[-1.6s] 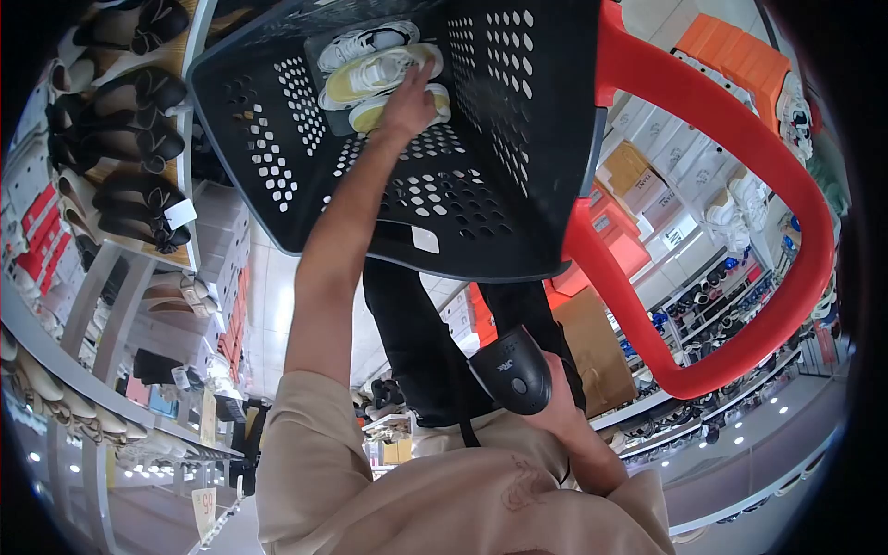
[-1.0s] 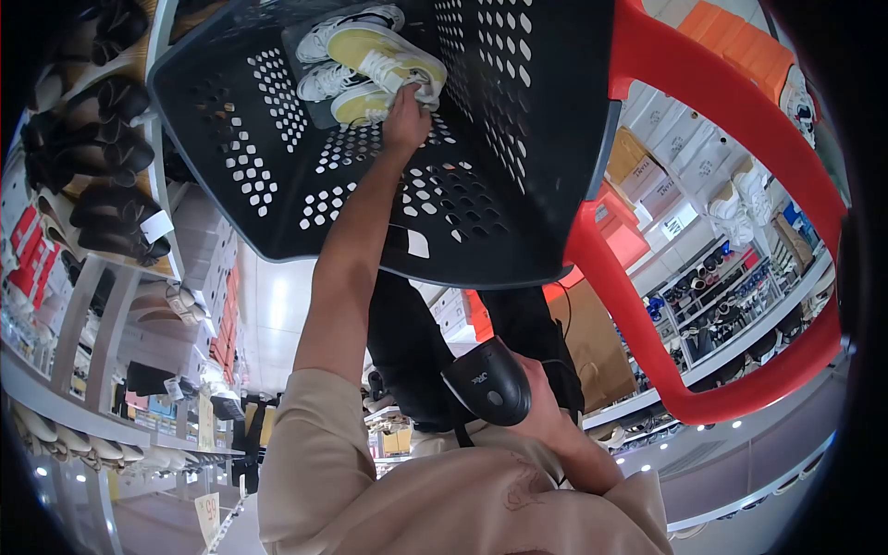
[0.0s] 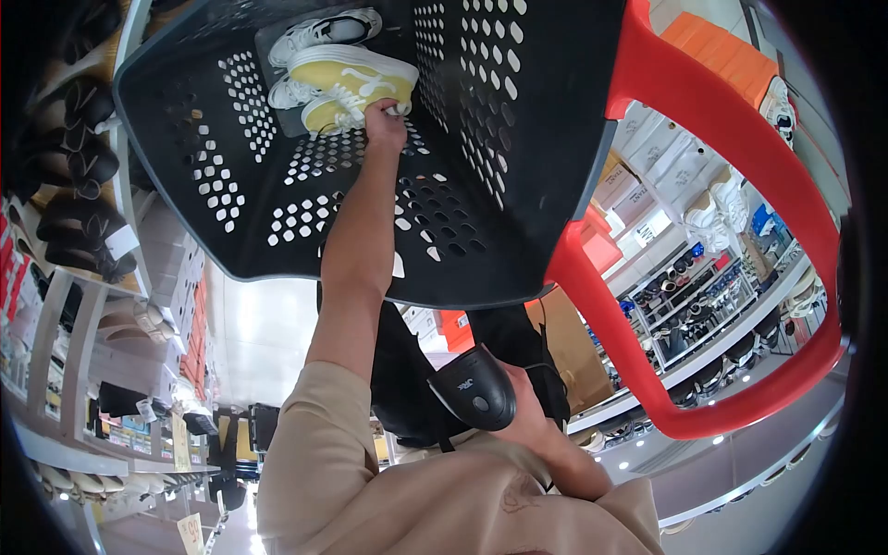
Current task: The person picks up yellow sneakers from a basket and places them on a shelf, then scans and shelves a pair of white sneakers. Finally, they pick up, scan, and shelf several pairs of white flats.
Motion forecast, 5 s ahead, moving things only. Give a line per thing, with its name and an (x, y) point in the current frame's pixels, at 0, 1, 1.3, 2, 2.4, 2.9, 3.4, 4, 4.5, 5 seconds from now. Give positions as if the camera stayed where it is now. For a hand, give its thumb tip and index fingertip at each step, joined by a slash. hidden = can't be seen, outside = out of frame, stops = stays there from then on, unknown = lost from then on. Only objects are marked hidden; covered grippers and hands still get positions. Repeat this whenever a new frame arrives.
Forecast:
pair of yellow sneakers: (352, 86) (361, 180) (370, 525) outside outside outside outside outside outside outside
black handheld barcode scanner: (473, 388) (516, 453) (579, 507) outside outside outside outside outside outside outside
left hand: (390, 99)/(387, 91) (340, 202)/(366, 187) (448, 539)/(398, 511) outside outside outside outside outside outside outside
right hand: (462, 407)/(460, 366) (508, 476)/(512, 451) (538, 529)/(557, 500) outside outside outside outside outside outside outside

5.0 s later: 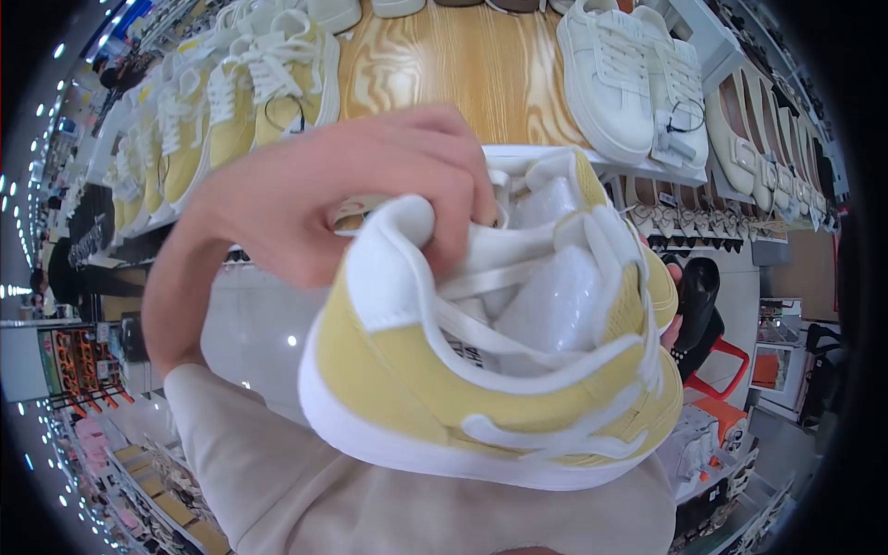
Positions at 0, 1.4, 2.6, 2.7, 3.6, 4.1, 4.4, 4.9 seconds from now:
pair of yellow sneakers: (506, 319) (481, 177) (459, 110) (456, 108) (473, 82) (470, 80) (470, 77) (468, 73)
black handheld barcode scanner: (697, 298) (616, 258) (526, 222) (536, 206) (571, 155) (562, 160) (566, 159) (573, 190)
left hand: (410, 314)/(407, 271) (382, 45)/(404, 49) (431, 168)/(360, 83) (435, 171)/(362, 88) (447, 146)/(376, 85) (429, 147)/(373, 86) (425, 144)/(374, 86) (443, 149)/(365, 90)
right hand: (651, 319)/(642, 264) (582, 229)/(598, 175) (486, 210)/(483, 164) (493, 200)/(491, 152) (518, 156)/(536, 104) (503, 185)/(526, 107) (506, 179)/(524, 104) (518, 183)/(551, 122)

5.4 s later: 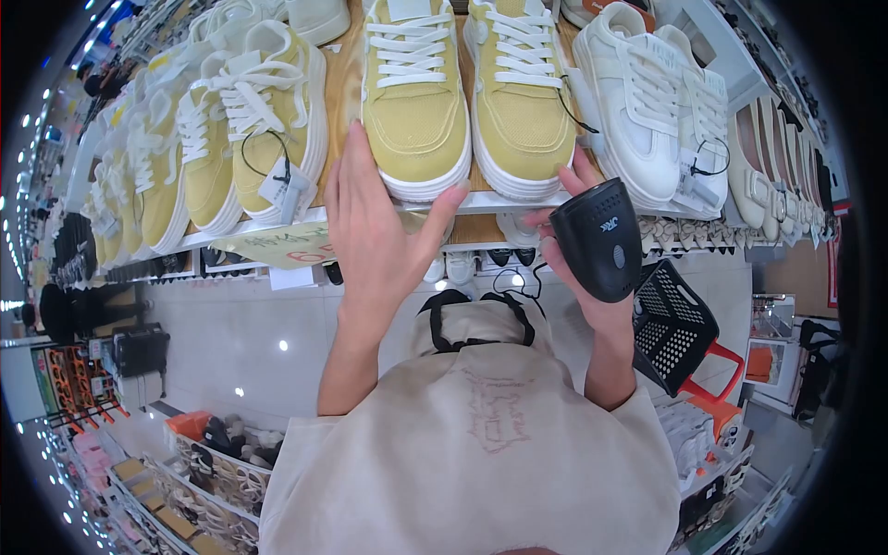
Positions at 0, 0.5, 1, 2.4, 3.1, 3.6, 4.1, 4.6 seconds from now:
black handheld barcode scanner: (598, 240) (609, 299) (592, 402) (688, 482) (561, 373) (457, 264) (441, 246) (463, 259)
left hand: (458, 194)/(359, 130) (466, 316)/(462, 293) (526, 442)/(536, 437) (667, 504)/(670, 503) (482, 405)/(485, 396) (370, 256)/(353, 252) (369, 244)/(372, 242) (404, 271)/(390, 256)
right hand: (543, 241)/(565, 166) (548, 301)/(573, 236) (550, 410)/(553, 392) (670, 484)/(676, 475) (534, 380)/(536, 371) (436, 273)/(442, 271) (421, 252)/(428, 251) (442, 268)/(444, 265)

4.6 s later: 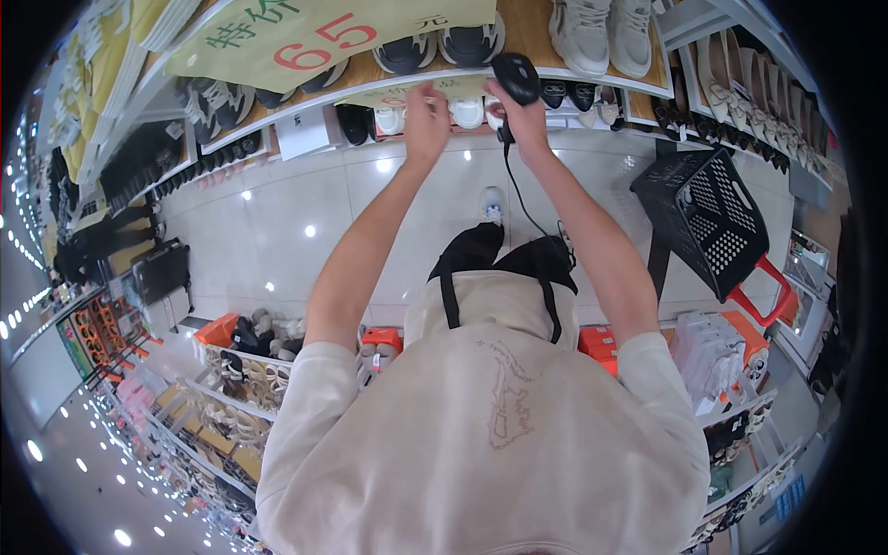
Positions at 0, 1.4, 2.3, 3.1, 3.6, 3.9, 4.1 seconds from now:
black handheld barcode scanner: (516, 78) (588, 211) (639, 285) (688, 393) (737, 355) (764, 341) (769, 328)
left hand: (439, 93)/(419, 80) (464, 107)/(464, 69) (568, 254)/(556, 271) (703, 339)/(699, 331) (734, 308)/(733, 303) (729, 259)/(726, 255) (703, 232)/(699, 227)
right hand: (491, 86)/(491, 86) (564, 210)/(568, 196) (616, 278)/(616, 269) (679, 388)/(691, 384) (730, 356)/(737, 352) (760, 340)/(764, 335) (768, 332)/(769, 323)

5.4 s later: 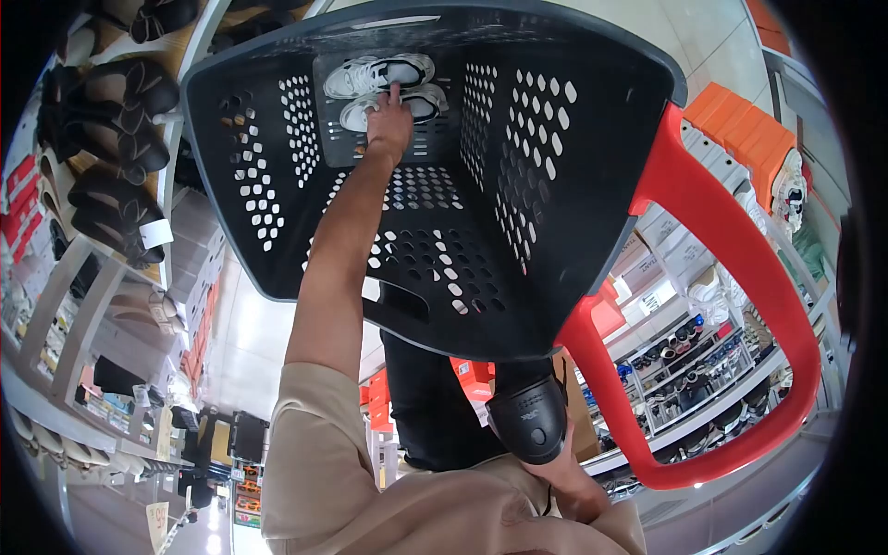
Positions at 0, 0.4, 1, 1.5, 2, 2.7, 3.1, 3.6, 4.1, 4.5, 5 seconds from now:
pair of white sneakers with black trim: (384, 90) (383, 91) (364, 128) (359, 212) outside outside hidden hidden hidden hidden hidden
black handheld barcode scanner: (529, 419) (530, 411) (525, 449) (527, 526) outside hidden hidden hidden hidden hidden hidden
left hand: (408, 121)/(401, 107) (401, 117)/(394, 102) (373, 144)/(372, 141) (333, 286)/(341, 264) outside unknown
right hand: (498, 437)/(516, 407) (504, 429)/(522, 383) (506, 464)/(519, 428) (504, 547)/(521, 518) outside unknown

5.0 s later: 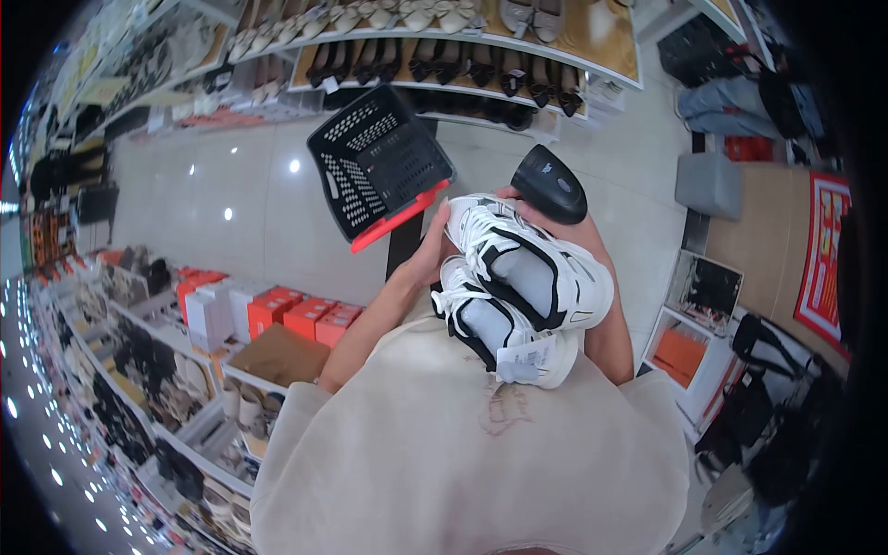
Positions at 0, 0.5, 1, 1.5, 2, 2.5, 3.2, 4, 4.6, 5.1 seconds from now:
pair of white sneakers with black trim: (520, 287) (448, 305) (265, 307) (204, 288) (141, 237) (120, 217) (96, 184) (88, 158) stops
black handheld barcode scanner: (551, 185) (439, 202) (240, 234) (171, 226) (118, 193) (112, 174) (96, 170) (87, 151) stops
left hand: (445, 199)/(489, 208) (367, 243)/(412, 235) (230, 260)/(260, 252) (187, 261)/(215, 252) (135, 236)/(155, 227) (108, 235)/(120, 219) (88, 198)/(95, 194) (84, 166)/(92, 164) (82, 170)/(91, 163) (79, 173)/(88, 163)
right hand: (518, 207)/(514, 186) (415, 232)/(411, 208) (231, 249)/(230, 245) (170, 248)/(172, 243) (115, 208)/(118, 201) (110, 184)/(114, 180) (95, 176)/(96, 170) (84, 160)/(88, 153) stops

